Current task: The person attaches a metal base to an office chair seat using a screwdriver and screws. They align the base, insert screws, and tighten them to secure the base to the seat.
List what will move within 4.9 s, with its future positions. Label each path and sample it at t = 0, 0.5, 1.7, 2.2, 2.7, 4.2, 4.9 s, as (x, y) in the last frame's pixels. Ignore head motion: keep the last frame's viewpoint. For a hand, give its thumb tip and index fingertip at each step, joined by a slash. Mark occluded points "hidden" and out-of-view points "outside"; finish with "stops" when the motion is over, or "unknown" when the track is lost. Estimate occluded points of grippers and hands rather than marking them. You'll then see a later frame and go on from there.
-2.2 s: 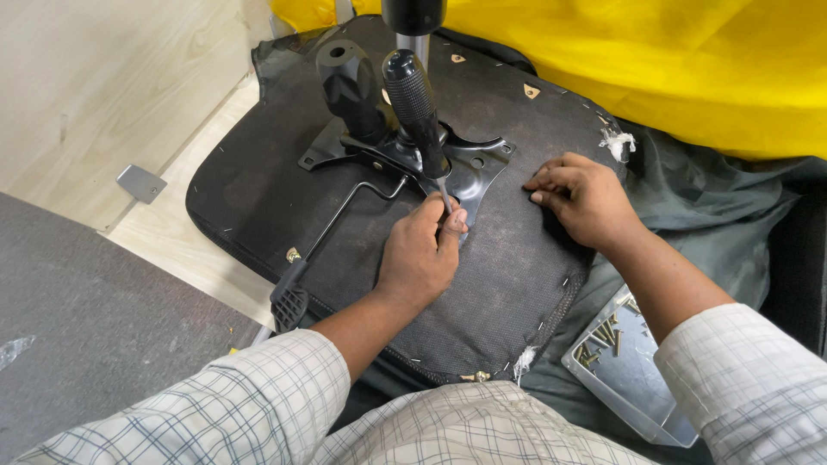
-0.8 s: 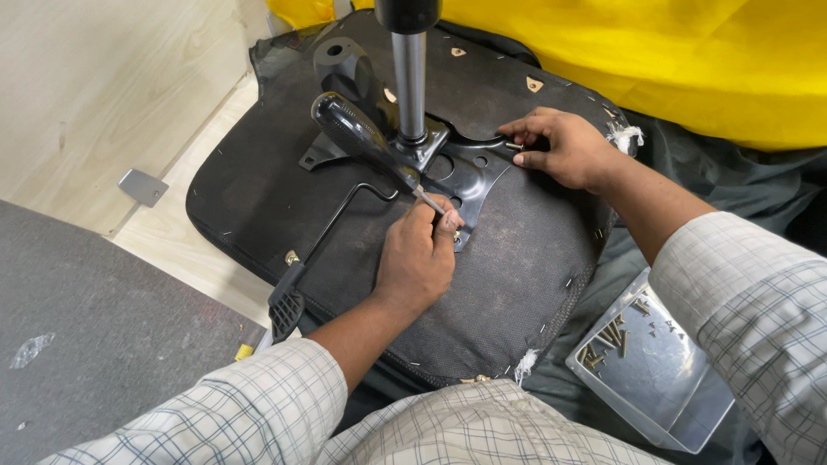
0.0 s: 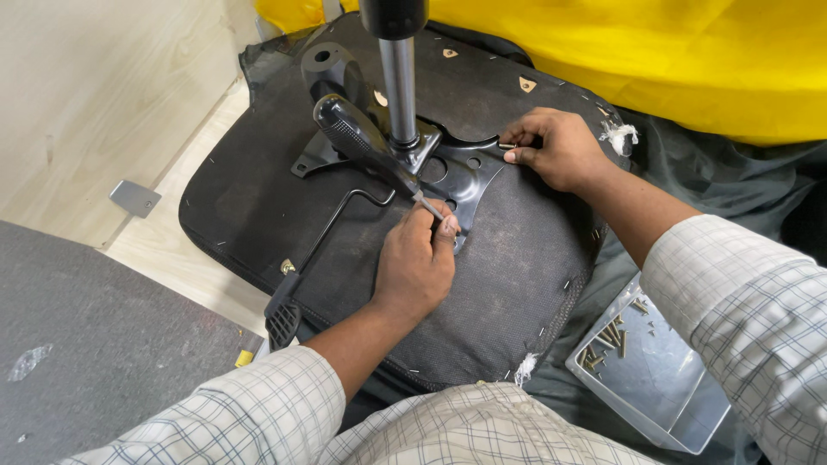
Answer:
left hand: (453, 217)/(452, 221) (454, 215)/(450, 216) (453, 220)/(451, 223) (457, 222)/(452, 220) (454, 223)/(452, 226) (437, 222)/(435, 224) (428, 220)/(430, 214)
right hand: (506, 160)/(505, 140) (515, 141)/(517, 131) (511, 142)/(510, 141) (507, 152)/(500, 149) (511, 133)/(508, 112) (518, 143)/(517, 130) (503, 163)/(502, 139)

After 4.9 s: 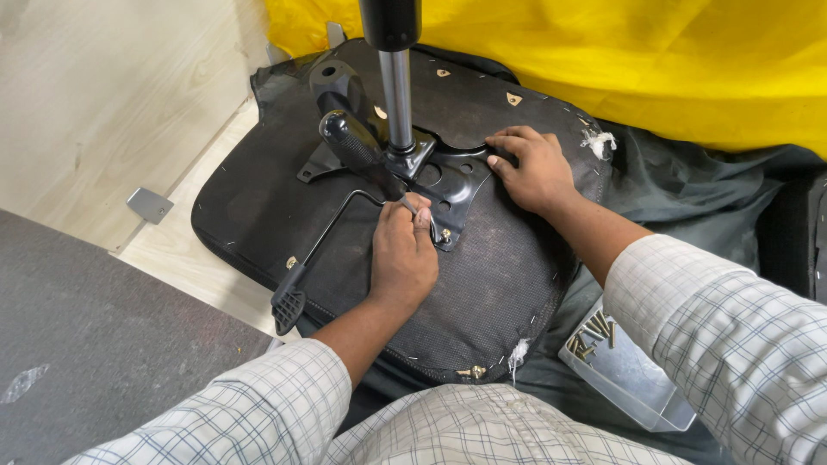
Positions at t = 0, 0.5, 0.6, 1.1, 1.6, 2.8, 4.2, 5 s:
black-handled screwdriver: (368, 163) (356, 157) (354, 156) (383, 137) (487, 140) (589, 125) (597, 161) (566, 171)
black office chair seat: (406, 213) (406, 213) (406, 213) (406, 213) (406, 213) (419, 217) (394, 230) (379, 224)
black metal chair base with gas cylinder and lever: (404, 155) (404, 152) (405, 153) (410, 153) (406, 157) (406, 157) (375, 179) (364, 164)
brass-coloured screw: hidden hidden hidden (512, 148) hidden (465, 253) stops
left hand: (425, 210)/(427, 207) (423, 209)/(422, 213) (424, 203)/(421, 206) (435, 201)/(428, 207) (458, 210)/(453, 222) (395, 304)/(310, 274) (370, 217)/(318, 182) (374, 126)/(345, 109)
right hand: (493, 163)/(491, 142) (504, 152)/(496, 143) (503, 153)/(496, 144) (502, 153)/(493, 145) (503, 167)/(493, 141) (559, 143)/(588, 145) (559, 166)/(569, 191) (543, 186)/(558, 162)

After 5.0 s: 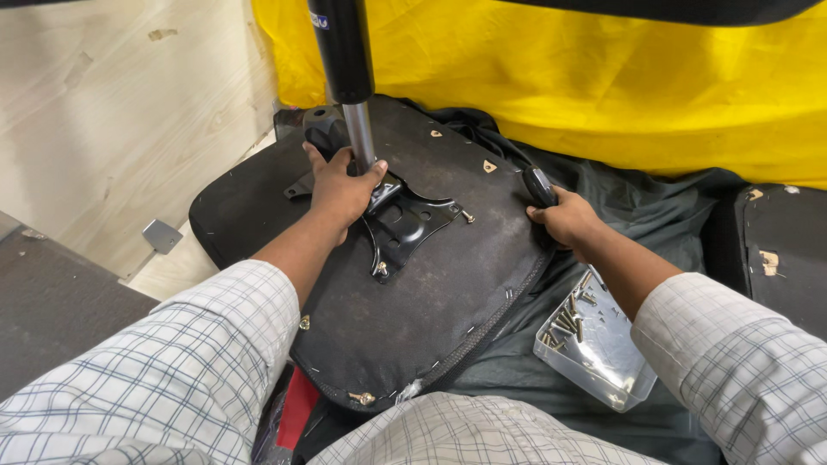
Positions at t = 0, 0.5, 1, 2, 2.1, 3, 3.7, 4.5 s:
black-handled screwdriver: (545, 196) (543, 228) (543, 238) (601, 291) stops
black office chair seat: (388, 245) (387, 265) (387, 261) (389, 256) (394, 257) (399, 253) (391, 230) (394, 226)
black metal chair base with gas cylinder and lever: (375, 194) (379, 205) (381, 200) (386, 199) (390, 200) (395, 187) stops
left hand: (382, 163)/(357, 152) (387, 160)/(377, 156) (386, 168)/(368, 157) (367, 262)/(345, 234) (366, 272)/(320, 260) (284, 278)/(256, 298) (268, 217)/(262, 232) (281, 187)/(278, 195)
right hand: (528, 211)/(540, 191) (538, 246)/(551, 234) (535, 258)/(551, 251) (563, 255)/(590, 228) (544, 241)/(574, 217) (521, 256)/(556, 254) (512, 280)/(532, 287) (483, 306)/(520, 332)

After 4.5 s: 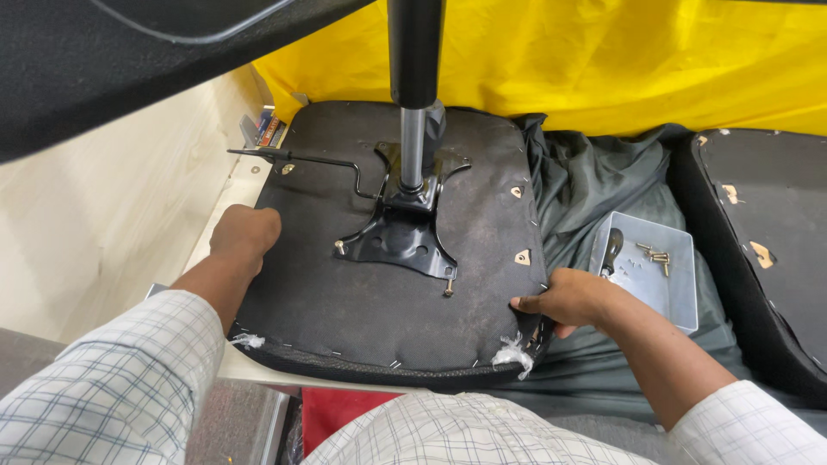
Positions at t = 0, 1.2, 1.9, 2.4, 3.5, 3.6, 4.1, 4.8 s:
left hand: (266, 222)/(260, 232) (358, 270)/(341, 226) (373, 273)/(354, 242) (377, 273)/(353, 243) (377, 272)/(358, 242) (378, 271)/(357, 240) (373, 274)/(353, 244) (374, 272)/(350, 245)
right hand: (515, 305)/(550, 320) (452, 280)/(453, 261) (449, 267)/(453, 258) (449, 262)/(453, 253) (451, 260)/(454, 253) (452, 261)/(453, 252) (458, 280)/(454, 259) (458, 269)/(455, 257)

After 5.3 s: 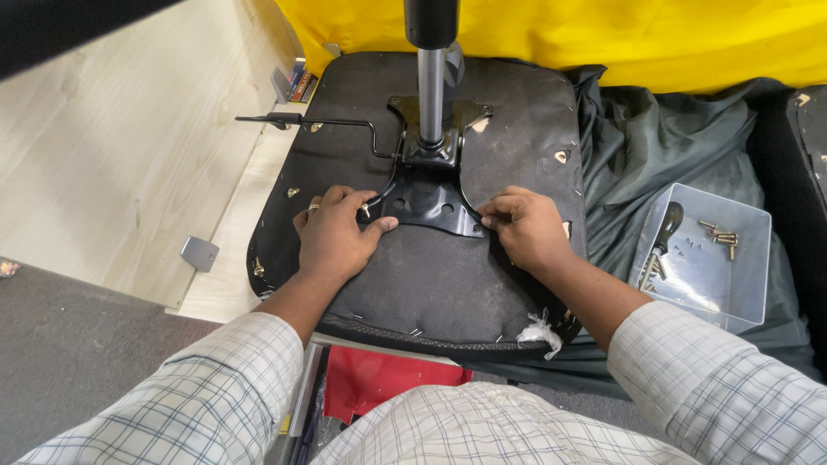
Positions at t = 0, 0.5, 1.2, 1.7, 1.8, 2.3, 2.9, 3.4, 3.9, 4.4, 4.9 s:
brass-coloured screw: (511, 253) (511, 253) (511, 253) (511, 253) (511, 253) (511, 253) (511, 253) (511, 253) (511, 253) (506, 260) (487, 230)
left hand: (394, 223)/(371, 196) (393, 221)/(370, 195) (387, 223)/(370, 193) (369, 213)/(370, 192) (370, 207)/(368, 195) (354, 207)/(362, 196) (357, 204)/(364, 198) (357, 202)/(362, 199) (362, 201)/(365, 199) stops
right hand: (484, 219)/(480, 210) (486, 218)/(482, 209) (482, 219)/(481, 212) (475, 219)/(494, 215) (478, 217)/(495, 215) (475, 215)/(491, 213) (480, 214)/(483, 209) (485, 217)/(484, 210) (486, 216)/(485, 207) (505, 261)/(500, 252) (493, 229)/(491, 219)

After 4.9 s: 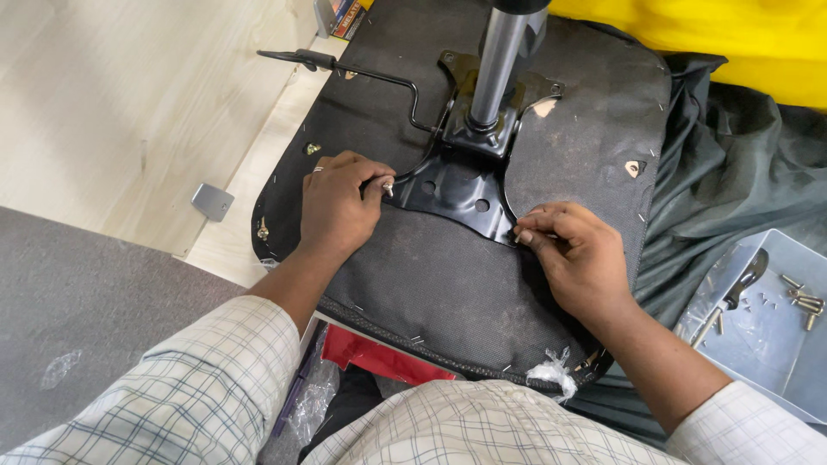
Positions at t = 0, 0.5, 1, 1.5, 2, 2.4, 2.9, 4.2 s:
black-handled screwdriver: (737, 289) (737, 289) (737, 289) (737, 289) (737, 289) (737, 289) (737, 289) (749, 263)
left hand: (389, 180)/(391, 176) (390, 177)/(390, 174) (388, 177)/(388, 174) (388, 175)/(388, 173) (385, 177)/(387, 176) (385, 176)/(385, 174) (367, 174)/(376, 169) (381, 214)/(366, 191)
right hand: (525, 235)/(524, 223) (528, 227)/(533, 219) (519, 235)/(517, 226) (517, 236)/(521, 231) (511, 234)/(524, 236) (508, 235)/(515, 233) (543, 225)/(538, 211) (740, 244)/(736, 248)

